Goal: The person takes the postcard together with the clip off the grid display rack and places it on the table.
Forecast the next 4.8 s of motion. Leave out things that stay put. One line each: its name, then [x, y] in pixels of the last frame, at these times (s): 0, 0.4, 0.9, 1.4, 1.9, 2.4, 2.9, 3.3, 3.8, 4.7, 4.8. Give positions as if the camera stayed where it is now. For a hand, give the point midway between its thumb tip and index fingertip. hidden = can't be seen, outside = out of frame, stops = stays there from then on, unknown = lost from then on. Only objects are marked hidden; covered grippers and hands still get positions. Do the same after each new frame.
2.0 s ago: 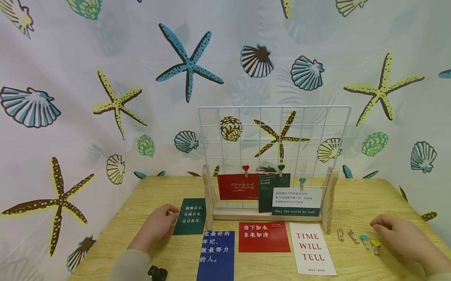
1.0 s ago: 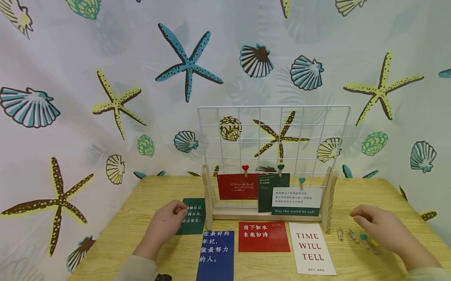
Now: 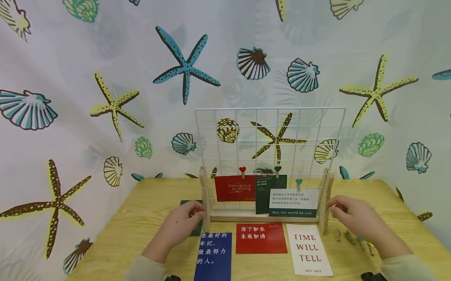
left hand: [196, 204] [204, 207] [217, 211] [231, 211] [243, 211] [253, 206] [255, 203] [253, 201] [255, 203] stops
right hand: [304, 200] [296, 196] [290, 190] [287, 186] [284, 181] [282, 178] [277, 178] stops

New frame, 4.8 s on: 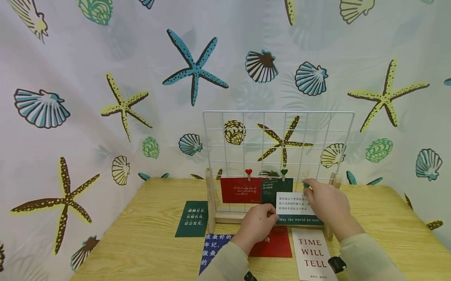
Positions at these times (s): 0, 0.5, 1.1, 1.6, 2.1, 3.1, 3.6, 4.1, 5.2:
white postcard with green stripe: [300, 209] [300, 209] [300, 212] [301, 213] [297, 216] [284, 252] [273, 266] [272, 271] [271, 278]
light blue heart clip: [306, 186] [306, 188] [306, 190] [308, 190] [320, 193] [362, 216] [373, 222] [386, 231] hidden
left hand: [261, 209] [261, 207] [261, 209] [260, 209] [256, 213] [240, 245] [232, 256] [230, 262] [225, 270]
right hand: [284, 181] [285, 182] [286, 183] [289, 182] [300, 184] [336, 203] [346, 209] [356, 217] unknown

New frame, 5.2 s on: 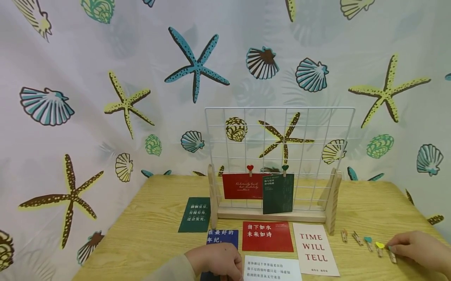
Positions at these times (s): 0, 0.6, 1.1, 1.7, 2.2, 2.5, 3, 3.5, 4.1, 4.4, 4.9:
left hand: [227, 264] [229, 257] [233, 243] [236, 232] [243, 219] [245, 210] [248, 197] [249, 192] stops

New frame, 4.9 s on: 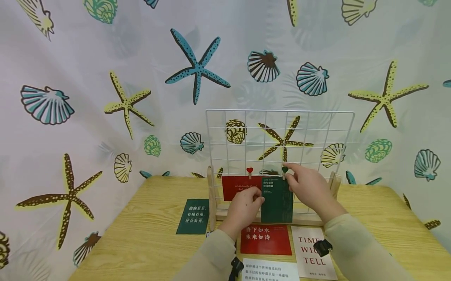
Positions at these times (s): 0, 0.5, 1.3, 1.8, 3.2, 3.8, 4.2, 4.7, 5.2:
dark green postcard with small text: [278, 200] [278, 200] [276, 199] [277, 199] [271, 206] [256, 211] [240, 213] [214, 216] [198, 221]
dark green heart clip: [285, 172] [286, 172] [285, 174] [285, 174] [292, 178] [303, 190] [313, 198] [327, 209] [339, 223]
left hand: [249, 192] [249, 192] [249, 191] [249, 192] [242, 197] [229, 201] [212, 204] [189, 206] [175, 209]
right hand: [266, 166] [266, 167] [267, 168] [267, 168] [274, 172] [283, 182] [291, 189] [304, 199] [313, 212]

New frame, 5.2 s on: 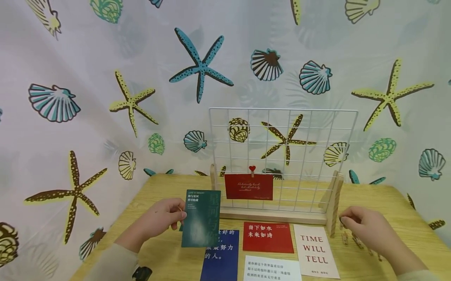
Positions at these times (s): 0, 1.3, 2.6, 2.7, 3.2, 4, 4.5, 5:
dark green postcard with small text: [201, 219] [183, 249] stops
dark green heart clip: [342, 222] [354, 256] [354, 257] [354, 257] [354, 257] [354, 257] [354, 257] hidden
left hand: [178, 207] [163, 233] [164, 236] [165, 234] [174, 224] [197, 209] [208, 199] [213, 190]
right hand: [316, 211] [328, 238] [327, 234] [326, 233] [320, 227] [307, 218] [293, 209] [271, 199]

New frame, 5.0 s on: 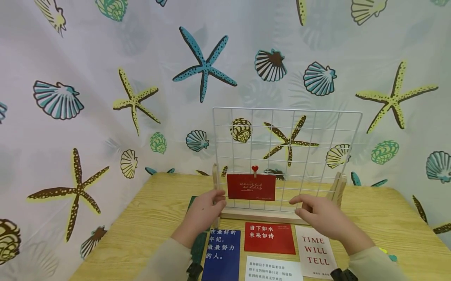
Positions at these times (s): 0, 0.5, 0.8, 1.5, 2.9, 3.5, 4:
right hand: [274, 200] [257, 186] [249, 178] [244, 167] [239, 166] [239, 168] [242, 167]

